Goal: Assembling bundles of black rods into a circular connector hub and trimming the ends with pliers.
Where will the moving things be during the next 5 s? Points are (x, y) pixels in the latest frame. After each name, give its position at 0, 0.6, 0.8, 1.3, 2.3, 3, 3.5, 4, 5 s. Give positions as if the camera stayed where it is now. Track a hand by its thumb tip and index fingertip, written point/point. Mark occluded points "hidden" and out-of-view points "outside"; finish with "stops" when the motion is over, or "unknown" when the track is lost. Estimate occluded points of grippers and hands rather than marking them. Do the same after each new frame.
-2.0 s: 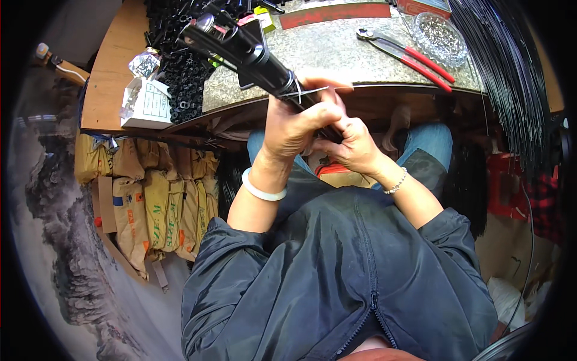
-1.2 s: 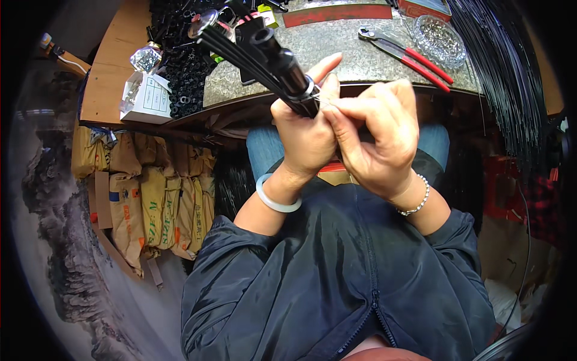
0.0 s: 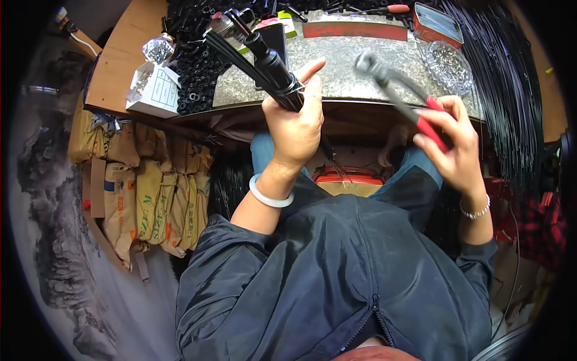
bundle of black umbrella ribs: (290, 97) (293, 96) (295, 96) (298, 108) (307, 117) (303, 102) (334, 118) (276, 101) (309, 111)
red-handled cutting pliers: (406, 97) (378, 114) (378, 115) (366, 152) (370, 146) (412, 94) (386, 80) (397, 104) (379, 152)
left hand: (317, 82)/(320, 63) (319, 86)/(319, 60) (320, 84)/(321, 62) (331, 89)/(336, 71) (339, 103)/(343, 82) (346, 89)/(349, 66) (368, 116)/(378, 86) (318, 79)/(326, 52) (338, 89)/(347, 71)
right hand: (423, 138)/(424, 116) (414, 152)/(417, 125) (415, 150)/(418, 124) (386, 207)/(380, 153) (396, 177)/(379, 147) (398, 154)/(400, 146) (347, 132)/(350, 112) (410, 153)/(390, 151) (399, 196)/(412, 193)

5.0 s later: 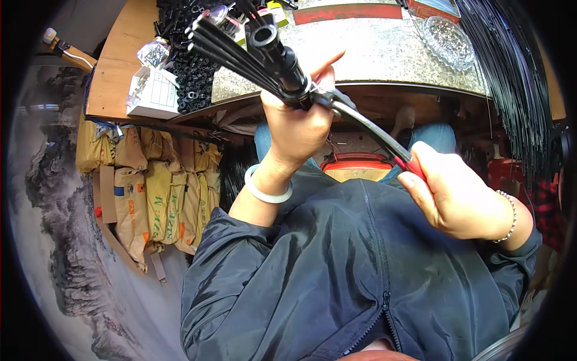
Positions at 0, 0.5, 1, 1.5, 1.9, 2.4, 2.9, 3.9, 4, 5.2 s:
bundle of black umbrella ribs: (299, 97) (286, 94) (297, 96) (299, 100) (305, 103) (305, 108) (307, 109) (291, 100) (292, 100) (341, 122)
red-handled cutting pliers: (374, 134) (403, 105) (395, 101) (401, 107) (401, 109) (395, 125) (382, 157) (429, 51) (432, 44) (390, 149)
left hand: (328, 72)/(335, 53) (319, 64)/(324, 47) (323, 75)/(330, 57) (328, 79)/(334, 64) (335, 82)/(340, 71) (342, 83)/(350, 92) (344, 84)/(351, 80) (326, 75)/(332, 66) (328, 76)/(334, 66) (385, 108)/(393, 90)
right hand: (403, 181)/(417, 177) (433, 136)/(440, 121) (436, 134)/(445, 114) (442, 136)/(454, 122) (442, 137)/(458, 126) (412, 173)/(410, 125) (399, 217)/(383, 174) (439, 80)/(442, 75) (450, 68)/(451, 61) (393, 94)/(400, 79)

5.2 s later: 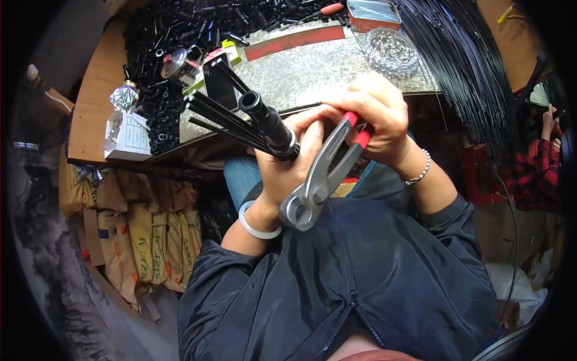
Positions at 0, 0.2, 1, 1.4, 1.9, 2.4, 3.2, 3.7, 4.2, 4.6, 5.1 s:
bundle of black umbrella ribs: (285, 148) (280, 151) (282, 148) (279, 145) (257, 132) (249, 131) (249, 127) (192, 133) (180, 196) (372, 153) (329, 138)
red-handled cutting pliers: (331, 164) (356, 171) (325, 206) (313, 207) (281, 79) (305, 135) (308, 130) (325, 85) stops
left hand: (323, 128)/(327, 111) (311, 133)/(313, 117) (316, 131)/(313, 102) (318, 131)/(310, 101) (284, 111)/(291, 94) (273, 107)/(280, 90) (276, 110)/(285, 97) (197, 100)/(210, 79) (153, 178)/(168, 158) (302, 172)/(322, 183) (310, 98)/(328, 85)
right hand: (327, 114)/(330, 100) (319, 126)/(318, 113) (303, 155)/(306, 138) (293, 152)/(298, 137) (297, 120)/(299, 91) (343, 165)/(338, 152) (343, 154)/(349, 151) (350, 91)/(347, 75) (330, 224)/(316, 186) (374, 138)/(361, 153) (306, 166)/(303, 148)

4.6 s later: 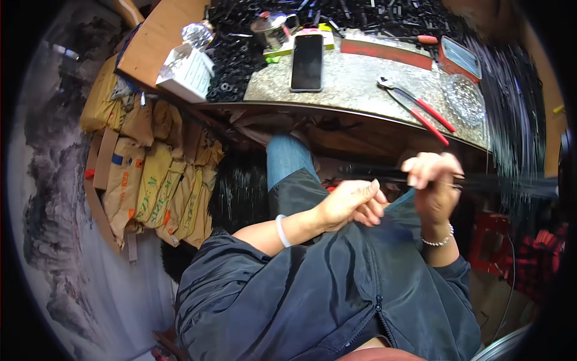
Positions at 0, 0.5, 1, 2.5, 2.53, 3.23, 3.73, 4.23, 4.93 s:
bundle of black umbrella ribs: (437, 179) (405, 152) (443, 178) (418, 159) (418, 159) (407, 161) (414, 156) stops
black circular connector hub: hidden hidden hidden hidden hidden (223, 93) hidden hidden (445, 80)
left hand: (366, 173)/(376, 189) (418, 113)/(428, 108) (365, 101)/(372, 82) (395, 132)/(405, 116) (395, 131)/(404, 115) (229, 93)/(220, 86) (225, 91)/(222, 87) (283, 26)/(289, 13) (431, 71)/(447, 57)
right hand: (444, 167)/(427, 175) (368, 169)/(369, 152) (511, 169)/(474, 131) (459, 155)/(417, 114) (457, 155)/(418, 114) (483, 141)/(442, 86) (429, 128)/(426, 115) (424, 136)/(414, 130) (421, 130)/(413, 121)

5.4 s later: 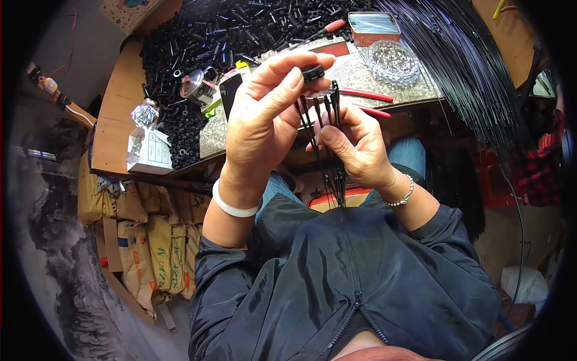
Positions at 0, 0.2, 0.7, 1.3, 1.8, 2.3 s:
bundle of black umbrella ribs: (330, 149) (329, 149) (330, 151) (330, 149) (292, 123) (300, 126)
black circular connector hub: (312, 73) (311, 74) (314, 90) (324, 101) (283, 103) (295, 110)
left hand: (290, 75)/(307, 50) (286, 77)/(303, 54) (313, 106)/(311, 76) (312, 117)/(313, 92) (279, 117)/(270, 72) (292, 110)/(289, 82)
right hand: (325, 130)/(318, 123) (323, 129)/(315, 124) (322, 130)/(317, 122) (332, 125)/(316, 124) (291, 132)/(305, 135) (300, 137)/(303, 127)

